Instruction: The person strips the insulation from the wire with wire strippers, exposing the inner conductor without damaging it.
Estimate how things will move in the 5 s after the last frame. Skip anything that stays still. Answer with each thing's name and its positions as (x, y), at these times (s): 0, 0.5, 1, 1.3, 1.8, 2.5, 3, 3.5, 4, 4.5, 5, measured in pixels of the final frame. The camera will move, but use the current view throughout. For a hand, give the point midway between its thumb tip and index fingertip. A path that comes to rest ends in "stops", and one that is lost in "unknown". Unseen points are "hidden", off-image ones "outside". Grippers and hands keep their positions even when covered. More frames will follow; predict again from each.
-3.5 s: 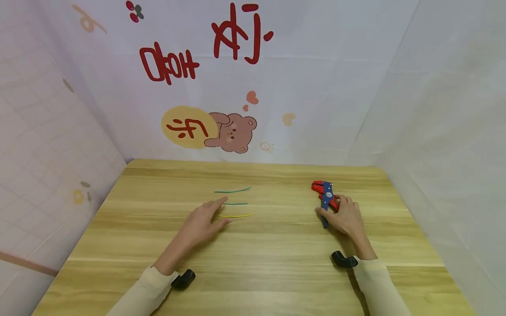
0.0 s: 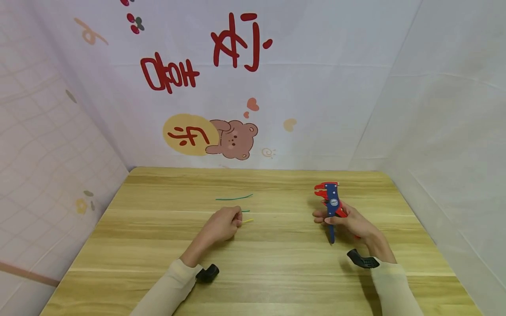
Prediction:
red and blue wire stripper: (334, 204) (325, 203) (322, 202) (319, 202) (317, 202) (310, 205) (305, 207) (302, 208) (301, 208) (297, 206) (292, 203)
yellow wire: (242, 223) (241, 217) (244, 213) (245, 212) (246, 212) (245, 210) (247, 208) (248, 205) (249, 203) (252, 198) (255, 192)
left hand: (239, 225) (239, 221) (241, 216) (242, 215) (243, 214) (242, 212) (246, 212) (250, 208) (252, 205) (255, 200) (258, 194)
right hand: (325, 210) (317, 211) (311, 213) (310, 215) (309, 217) (299, 222) (293, 225) (289, 226) (287, 226) (284, 222) (279, 219)

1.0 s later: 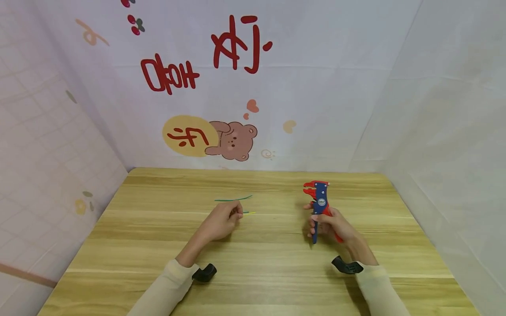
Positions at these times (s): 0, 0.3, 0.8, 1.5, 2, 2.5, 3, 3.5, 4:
red and blue wire stripper: (321, 204) (318, 204) (316, 203) (309, 207) (304, 209) (301, 210) (300, 210) (296, 208) (291, 205)
yellow wire: (243, 214) (244, 213) (245, 213) (244, 212) (246, 210) (247, 206) (249, 204) (251, 199) (254, 193)
left hand: (240, 218) (241, 216) (242, 215) (241, 214) (245, 213) (249, 210) (251, 206) (254, 202) (257, 195)
right hand: (310, 215) (309, 217) (308, 218) (298, 223) (292, 226) (288, 228) (286, 227) (283, 224) (278, 221)

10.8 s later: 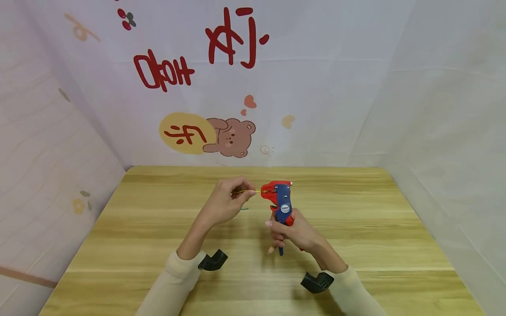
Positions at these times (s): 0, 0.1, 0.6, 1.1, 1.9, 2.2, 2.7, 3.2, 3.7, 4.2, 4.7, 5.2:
red and blue wire stripper: (284, 209) (284, 209) (284, 209) (285, 207) (282, 208) (282, 208) (282, 208) (282, 207) (312, 193) (310, 193) (311, 194) (315, 191)
yellow wire: (254, 191) (253, 192) (254, 191) (256, 192) (253, 193) (252, 194) (251, 194) (251, 194) (221, 185) (229, 190) (232, 193) (232, 199)
left hand: (255, 194) (253, 194) (254, 194) (255, 196) (251, 198) (250, 198) (248, 199) (246, 199) (222, 190) (230, 194) (234, 198) (234, 204)
right hand: (271, 229) (270, 230) (269, 227) (272, 225) (270, 226) (270, 226) (270, 227) (271, 227) (295, 208) (295, 208) (297, 209) (303, 205)

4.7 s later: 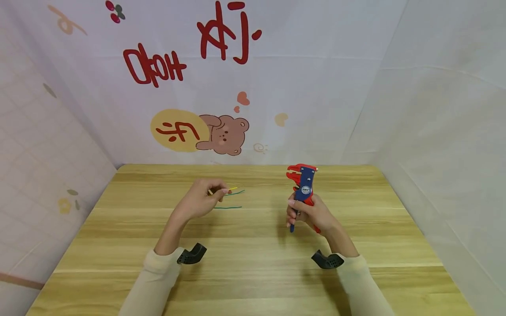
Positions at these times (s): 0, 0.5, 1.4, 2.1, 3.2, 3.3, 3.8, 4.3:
red and blue wire stripper: (304, 190) (308, 187) (311, 183) (310, 184) (311, 186) stops
yellow wire: (225, 190) (225, 197) (227, 208) (228, 218) stops
short green wire: (228, 207) (228, 207) (228, 207) (228, 207) (228, 207) (228, 207) (238, 206) (240, 209)
left hand: (227, 195) (227, 202) (229, 213) (227, 221) (232, 208) stops
right hand: (290, 205) (296, 202) (299, 195) (298, 196) stops

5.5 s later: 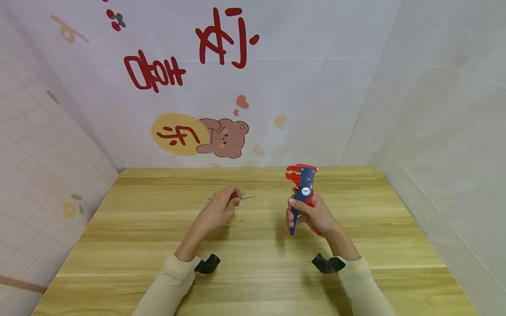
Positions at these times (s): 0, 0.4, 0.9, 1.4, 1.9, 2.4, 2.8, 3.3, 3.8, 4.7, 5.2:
red and blue wire stripper: (304, 192) (302, 194) (297, 196) (293, 198) (290, 199) (287, 200) (285, 201) (284, 202) (283, 203) stops
short green wire: (243, 198) (245, 195) (248, 192) (249, 191) (249, 188) (250, 185) (250, 185) (249, 186) (251, 187) stops
left hand: (239, 201) (242, 197) (246, 196) (249, 196) (250, 194) (250, 190) (251, 189) (249, 190) (250, 191) (249, 194) (251, 195)
right hand: (291, 206) (287, 209) (283, 212) (279, 214) (277, 215) (274, 218) (272, 219) (271, 220) (270, 221) stops

